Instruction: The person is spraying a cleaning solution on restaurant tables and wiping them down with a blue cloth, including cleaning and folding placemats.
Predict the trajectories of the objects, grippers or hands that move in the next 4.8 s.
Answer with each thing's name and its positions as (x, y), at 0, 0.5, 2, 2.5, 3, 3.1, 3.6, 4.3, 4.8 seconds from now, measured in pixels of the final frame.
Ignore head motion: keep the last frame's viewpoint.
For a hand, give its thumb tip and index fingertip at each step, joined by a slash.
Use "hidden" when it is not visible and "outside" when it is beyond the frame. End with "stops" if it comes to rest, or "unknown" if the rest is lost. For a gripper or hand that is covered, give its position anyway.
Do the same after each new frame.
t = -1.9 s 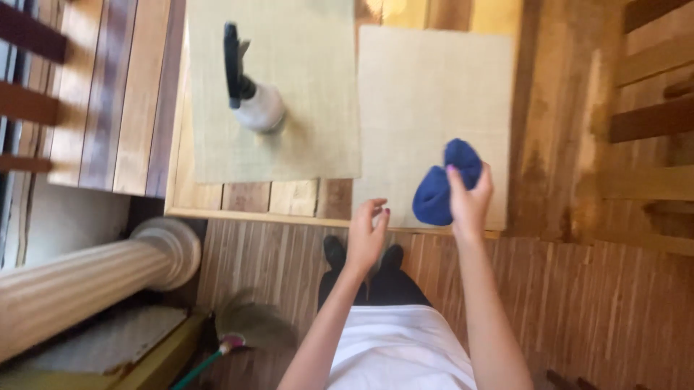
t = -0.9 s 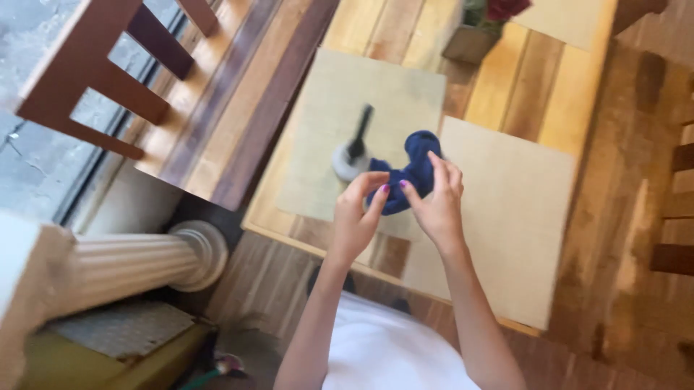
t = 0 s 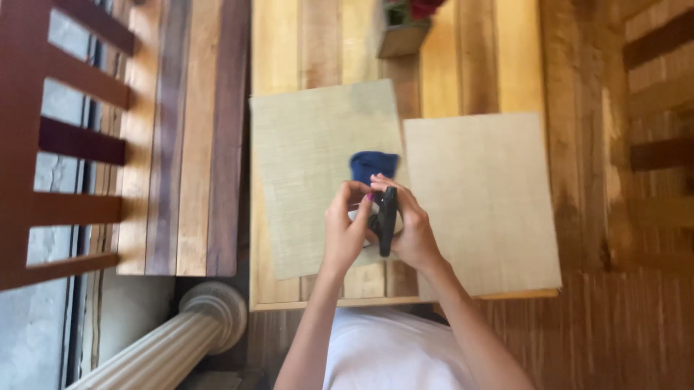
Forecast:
spray bottle with black trigger: (376, 221) (574, 272) outside outside outside outside outside outside outside
left hand: (368, 196)/(368, 190) (588, 276)/(607, 245) outside outside outside outside outside outside outside
right hand: (363, 228)/(376, 185) (623, 290)/(664, 257) outside outside outside outside outside outside outside

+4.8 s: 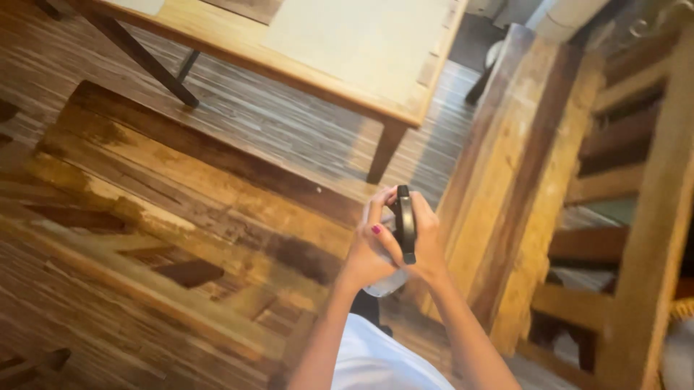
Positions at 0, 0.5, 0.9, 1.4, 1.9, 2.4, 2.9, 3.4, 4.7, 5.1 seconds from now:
spray bottle with black trigger: (395, 245) (340, 107) (341, 103) (370, 107) (396, 123) (360, 129) (332, 129) (321, 130) (394, 152) (400, 182)
left hand: (411, 242)/(390, 188) (360, 110)/(338, 68) (361, 98)/(341, 72) (389, 100)/(377, 75) (411, 118)/(409, 97) (381, 115)/(363, 94) (345, 116)/(327, 98) (338, 115)/(317, 101) (418, 142)/(405, 109) (423, 166)/(409, 135)
right hand: (375, 224)/(394, 198) (322, 81)/(337, 70) (323, 71)/(333, 75) (356, 66)/(368, 71) (386, 76)/(396, 83) (337, 90)/(353, 91) (301, 93)/(315, 93) (290, 93)/(306, 93) (384, 107)/(399, 110) (384, 138)/(399, 139)

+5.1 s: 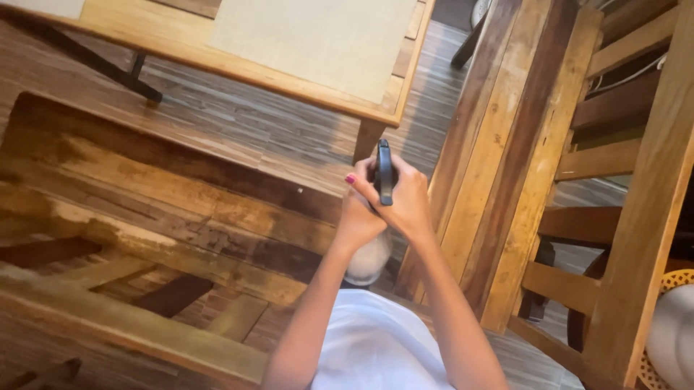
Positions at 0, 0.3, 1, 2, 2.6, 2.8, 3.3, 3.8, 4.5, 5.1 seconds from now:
spray bottle with black trigger: (374, 219) (372, 247) (354, 267) (370, 252) (363, 247) (345, 242) (303, 210) (312, 158) (342, 28) (352, 32)
left hand: (399, 194)/(381, 160) (397, 225)/(377, 196) (370, 245)/(351, 216) (394, 228)/(374, 204) (382, 220)/(366, 197) (358, 213)/(342, 193) (313, 176)/(290, 156) (315, 115)/(287, 103) outside (350, 23)/outside
right hand: (350, 176)/(369, 170) (346, 206)/(366, 205) (312, 238)/(337, 229) (339, 218)/(361, 211) (324, 209)/(343, 207) (295, 202)/(321, 201) (231, 163)/(257, 162) (249, 111)/(280, 110) (310, 6)/outside (327, 16)/outside

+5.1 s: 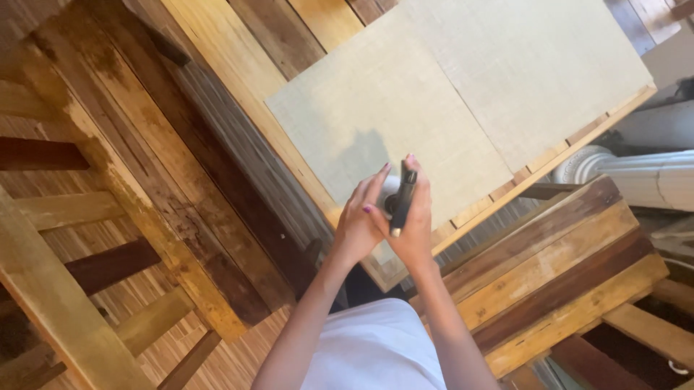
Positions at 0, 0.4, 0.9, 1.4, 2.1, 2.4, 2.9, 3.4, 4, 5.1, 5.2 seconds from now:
left hand: (390, 208)/(386, 164) (350, 274)/(350, 253) outside outside outside outside outside outside outside outside outside
right hand: (366, 204)/(408, 163) (345, 261)/(398, 241) outside outside outside outside outside outside outside outside outside

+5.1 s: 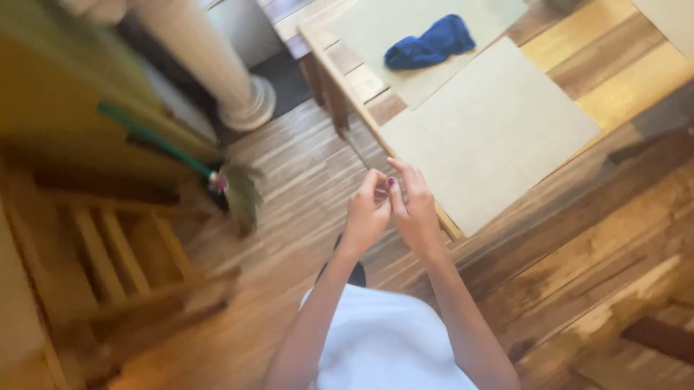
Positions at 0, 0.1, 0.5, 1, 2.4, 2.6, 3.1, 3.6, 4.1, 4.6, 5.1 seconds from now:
blue cloth: (430, 44) (430, 44) (430, 44) (430, 44) (430, 44) (430, 44) (430, 44) (425, 47) (445, 53) (570, 56) (578, 42)
beige woven placemat: (488, 132) (488, 132) (488, 132) (488, 132) (515, 107) (512, 100) (506, 92) stops
left hand: (394, 189)/(388, 184) (394, 165)/(391, 161) (422, 131)/(422, 122) (470, 92)/(465, 84) (496, 52)/(482, 51) (494, 48)/(484, 48) (494, 37)/(491, 29) (420, 52)/(402, 28) (458, 42)/(453, 34) (589, 29)/(584, 14) (574, 36)/(573, 26)
right hand: (396, 185)/(393, 161) (396, 155)/(397, 133) (426, 110)/(434, 89) (475, 80)/(476, 64) (552, 19)/(551, 13) (538, 18)/outside (497, 34)/(504, 7) (424, 53)/(458, 13) (442, 51)/(463, 23) (576, 49)/(598, 24) (576, 44)/(595, 19)

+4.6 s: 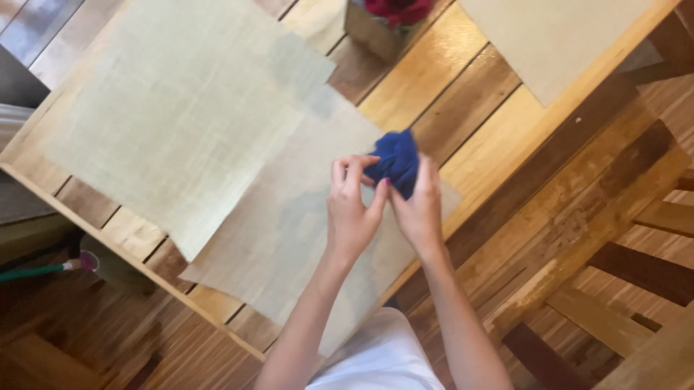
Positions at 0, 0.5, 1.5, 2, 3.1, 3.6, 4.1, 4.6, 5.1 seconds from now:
blue cloth: (395, 161) (408, 125) (410, 140) stops
beige woven placemat: (320, 222) (320, 222) (319, 252) (287, 289) (220, 295) (217, 232) (200, 144) (201, 123) (206, 122)
left hand: (384, 182)/(374, 158) (381, 162)/(378, 145) (270, 218)/(265, 210) (227, 261)/(221, 251) (147, 286)/(150, 268) (135, 221)/(139, 204) (107, 106)/(117, 95) (83, 88)/(77, 59) (90, 97)/(83, 60)
right hand: (385, 184)/(407, 149) (390, 163)/(407, 129) (274, 217)/(267, 195) (230, 253)/(227, 245) (130, 308)/(136, 274) (138, 237)/(139, 197) (107, 122)/(113, 78) (116, 101)/(139, 68) (119, 100)/(140, 68)

